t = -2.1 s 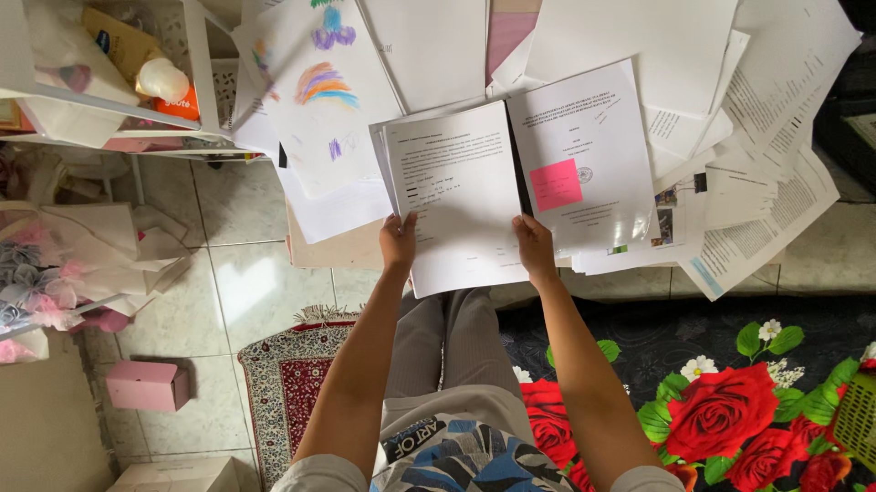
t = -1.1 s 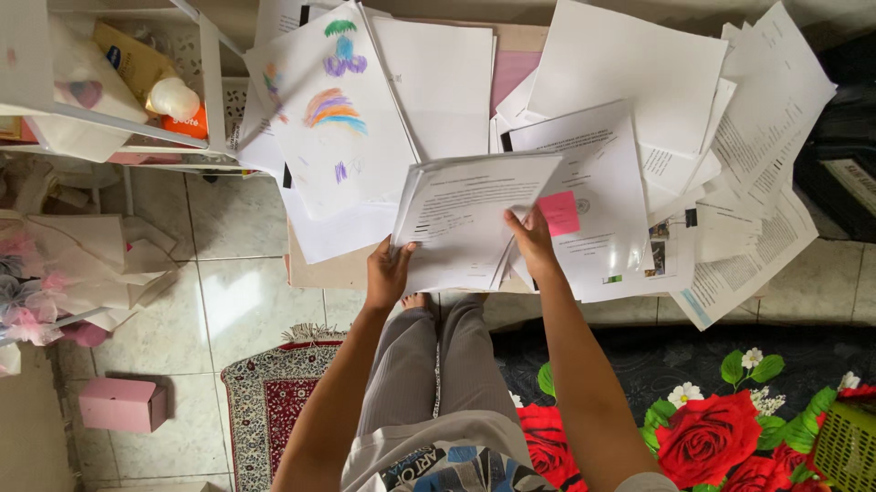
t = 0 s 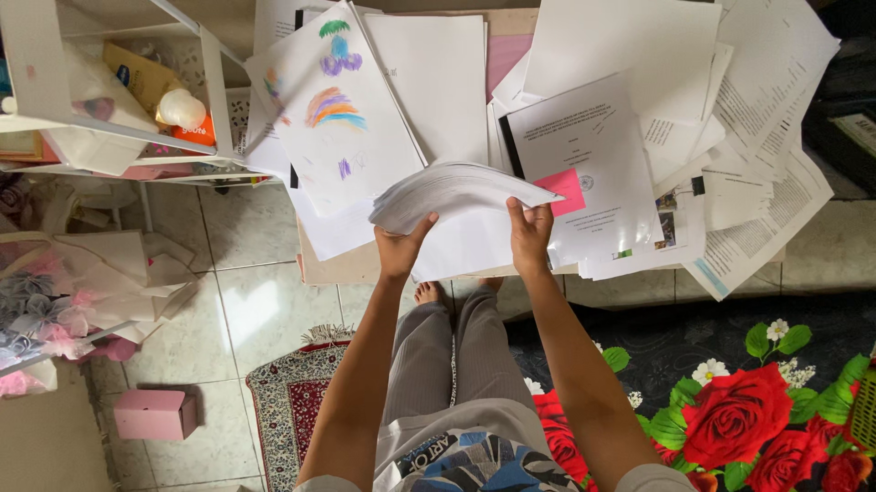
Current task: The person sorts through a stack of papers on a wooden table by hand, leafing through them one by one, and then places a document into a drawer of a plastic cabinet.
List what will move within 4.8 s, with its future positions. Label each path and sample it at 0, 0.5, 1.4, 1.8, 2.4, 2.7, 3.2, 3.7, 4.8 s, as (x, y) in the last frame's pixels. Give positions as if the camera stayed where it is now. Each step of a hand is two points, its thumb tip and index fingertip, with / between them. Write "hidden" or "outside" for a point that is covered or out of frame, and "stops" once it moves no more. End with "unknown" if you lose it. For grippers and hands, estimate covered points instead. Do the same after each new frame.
stack of printed forms: (458, 191) (473, 217) (464, 231) (429, 343) outside outside outside outside outside
left hand: (432, 216)/(421, 206) (441, 261)/(407, 219) (381, 210)/(393, 243) (299, 344)/(319, 297) outside outside outside outside outside
right hand: (510, 201)/(520, 186) (563, 209)/(554, 195) (512, 229)/(514, 211) (485, 279)/(465, 273) outside outside outside outside outside

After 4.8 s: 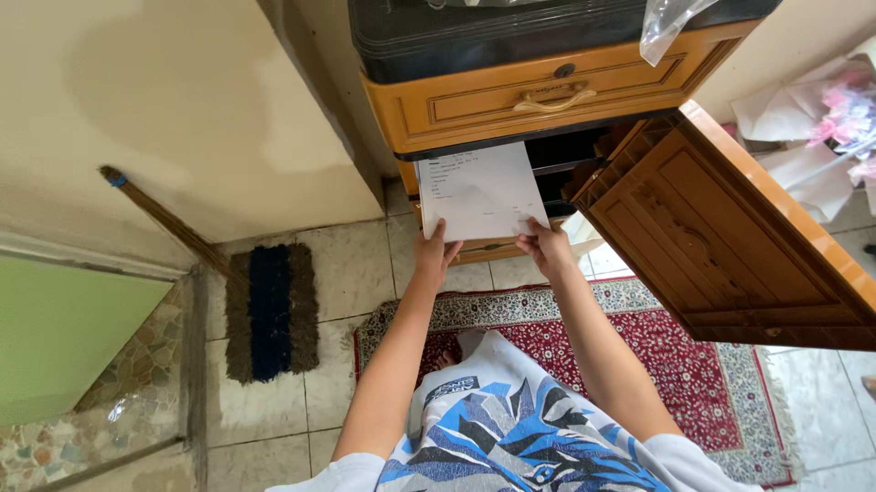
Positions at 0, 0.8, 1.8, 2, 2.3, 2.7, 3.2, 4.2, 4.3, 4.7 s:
stack of printed forms: (479, 189) (484, 166) (509, 194) (509, 194) (509, 194) (509, 194) hidden hidden hidden hidden
left hand: (442, 222)/(435, 227) (446, 180)/(449, 184) (457, 217)/(460, 217) (491, 261)/(488, 263) (579, 392)/(568, 352) outside/(718, 487) outside outside outside outside
right hand: (534, 221)/(528, 220) (531, 181)/(527, 173) (554, 217)/(553, 213) (589, 291)/(588, 284) (674, 476)/(682, 469) outside outside outside outside outside

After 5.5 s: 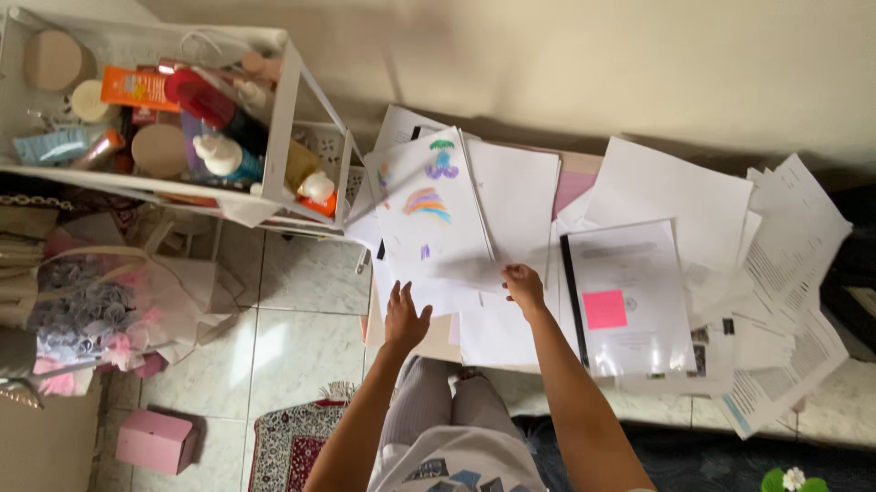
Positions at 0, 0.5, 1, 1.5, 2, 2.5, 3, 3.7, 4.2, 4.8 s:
paper stack with rainbow drawing: (431, 208) (428, 223) (472, 201) (536, 238) (528, 237) (536, 234) (542, 251) stops
signed form sheet: hidden hidden hidden hidden (525, 243) (528, 243) (530, 247) (525, 323) (438, 311) (419, 312)
left hand: (429, 308)/(407, 281) (435, 298)/(401, 274) (456, 280)/(424, 264) (504, 271)/(490, 264) (480, 307)/(471, 289) (495, 324)/(469, 305) (498, 316)/(474, 300) (475, 322)/(446, 301) (416, 339)/(413, 337) (397, 340)/(398, 339)
right hand: (501, 270)/(504, 271) (471, 264)/(484, 270) (519, 243)/(521, 227) (513, 284)/(505, 267) (541, 289)/(552, 286) (490, 328)/(511, 308) (502, 326)/(510, 297) (523, 323)/(522, 319) (516, 256)/(517, 248) (507, 318)/(506, 300)

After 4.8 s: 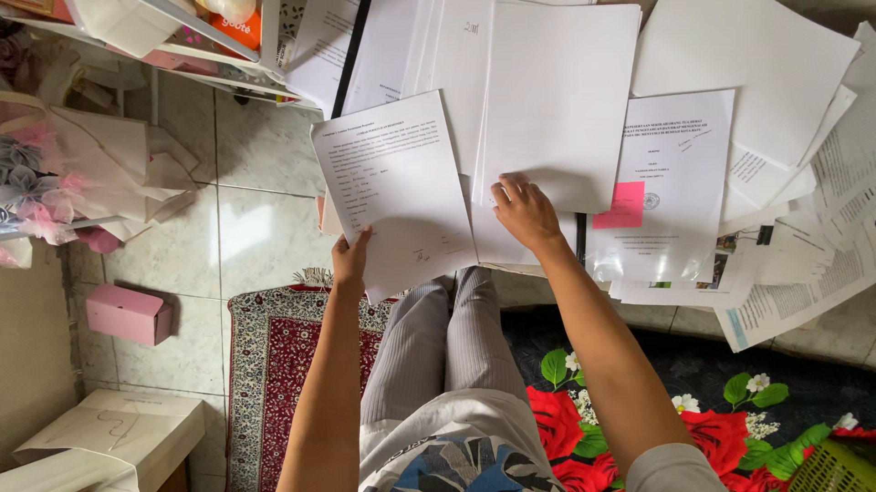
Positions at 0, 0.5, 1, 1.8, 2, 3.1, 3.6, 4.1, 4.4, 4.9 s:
letterhead sheet with logo: (558, 107) (563, 98) (409, 320) (389, 212) (390, 207) (395, 201) (392, 205) (380, 199) (358, 199) hidden
checklist table sheet: hidden hidden (549, 124) (549, 124) (549, 124) (553, 119) (483, 137) (454, 276) (435, 223) (393, 213)
left hand: (366, 227)/(368, 226) (369, 227)/(370, 226) (366, 227)/(363, 220) (375, 241)/(357, 224) (371, 235)/(358, 225) (370, 227)/(360, 219) (364, 224)/(357, 215) (366, 224)/(362, 216) (351, 221)/(358, 210) (369, 234)/(355, 219)
right hand: (497, 207)/(498, 185) (532, 167)/(536, 165) (462, 283)/(458, 281) (358, 121)/(352, 120) (439, 165)/(440, 149) (499, 206)/(502, 195) (513, 189)/(513, 181) (427, 171)/(422, 173) (398, 144)/(397, 145) (342, 131)/(349, 129)

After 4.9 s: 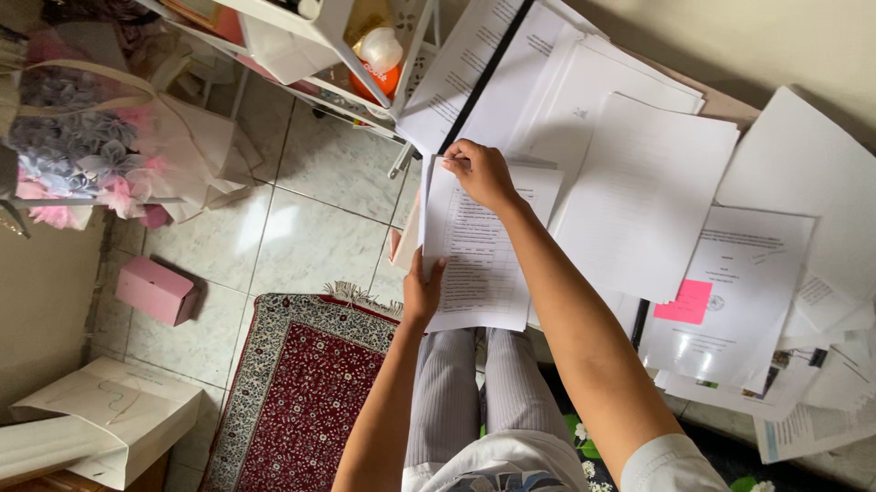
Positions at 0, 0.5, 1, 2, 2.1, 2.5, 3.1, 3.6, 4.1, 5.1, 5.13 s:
checklist table sheet: (483, 246) (478, 237) (484, 231) (479, 223) (468, 223) (445, 224) hidden hidden hidden hidden hidden
checklist table sheet: (646, 195) (646, 195) (646, 195) (603, 305) (582, 284) (513, 237) (481, 226) (472, 224) stops
left hand: (442, 259)/(428, 242) (435, 252)/(427, 242) (436, 244)/(430, 234) (437, 241)/(438, 232) (438, 243)/(439, 236) (450, 251)/(442, 238) (438, 254)/(427, 239) (433, 246)/(415, 230) (430, 244)/(422, 237) stops
right hand: (443, 160)/(449, 159) (526, 229)/(545, 206) (564, 258)/(582, 233) (548, 255)/(540, 251) (522, 212)/(522, 208) (483, 158)/(487, 156) (490, 158)/(500, 132) (556, 257)/(577, 225) (557, 247)/(572, 221) (555, 238)/(559, 233) (559, 237)/(563, 233)

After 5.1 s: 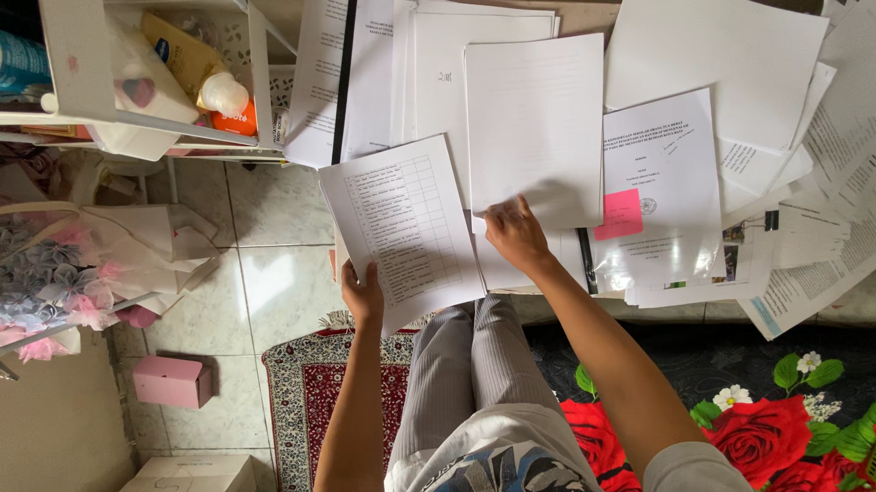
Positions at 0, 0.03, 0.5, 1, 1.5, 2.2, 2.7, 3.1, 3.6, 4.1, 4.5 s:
paper stack with rainbow drawing: (535, 133) (535, 133) (535, 133) (535, 133) (535, 133) (539, 131) (537, 132) (540, 134) (543, 149) stops
questionnaire sheet with text and table: (535, 133) (535, 132) (599, 115) (610, 119) (526, 128) (529, 137) (529, 129) (530, 128) (428, 148) (424, 222) (410, 224)
left hand: (371, 264)/(361, 257) (371, 263)/(359, 257) (378, 264)/(341, 253) (382, 264)/(345, 253) (487, 235)/(471, 208) (543, 242)/(545, 212) (536, 215)/(531, 208) (529, 209)/(530, 211) (406, 250)/(419, 239) (405, 310)/(404, 303) (404, 317)/(405, 316)
right hand: (489, 221)/(491, 216) (492, 219)/(494, 215) (635, 202)/(626, 210) (650, 209)/(639, 211) (578, 207)/(602, 201) (591, 202)/(577, 199) (588, 204)/(577, 205) (604, 198)/(583, 201) (524, 229)/(518, 234) (469, 257)/(473, 249) (458, 255)/(468, 246)

